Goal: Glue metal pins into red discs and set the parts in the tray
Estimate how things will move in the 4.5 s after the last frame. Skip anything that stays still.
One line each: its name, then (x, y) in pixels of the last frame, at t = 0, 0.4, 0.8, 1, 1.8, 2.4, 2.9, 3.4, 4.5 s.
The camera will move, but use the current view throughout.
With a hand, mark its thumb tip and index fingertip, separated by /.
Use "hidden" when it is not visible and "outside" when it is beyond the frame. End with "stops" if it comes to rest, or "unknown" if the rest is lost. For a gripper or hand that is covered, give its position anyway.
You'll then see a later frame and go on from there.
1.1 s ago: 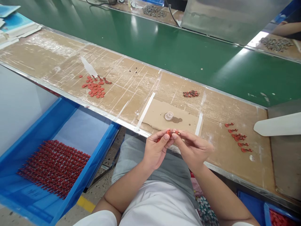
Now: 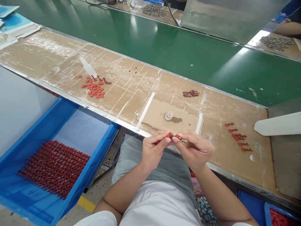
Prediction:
red disc: (170, 136) (172, 138) (173, 140) (173, 142) (171, 141) (171, 140) (173, 143) (172, 137) (174, 142)
metal pin with red tip: (177, 136) (178, 140) (179, 140) (180, 142) (178, 141) (178, 141) (181, 145) (178, 139) (179, 136)
left hand: (170, 140)/(169, 132) (173, 143)/(171, 135) (174, 146)/(171, 137) (175, 147)/(171, 139) (173, 146)/(170, 137) (173, 146)/(169, 138) (174, 148)/(172, 139) (173, 142)/(170, 138) (177, 145)/(170, 140)
right hand: (174, 140)/(178, 136) (175, 142)/(180, 140) (175, 143)/(179, 141) (176, 144)/(180, 141) (176, 144)/(181, 140) (175, 143)/(179, 141) (177, 145)/(182, 144) (176, 142)/(180, 138) (177, 140)/(178, 133)

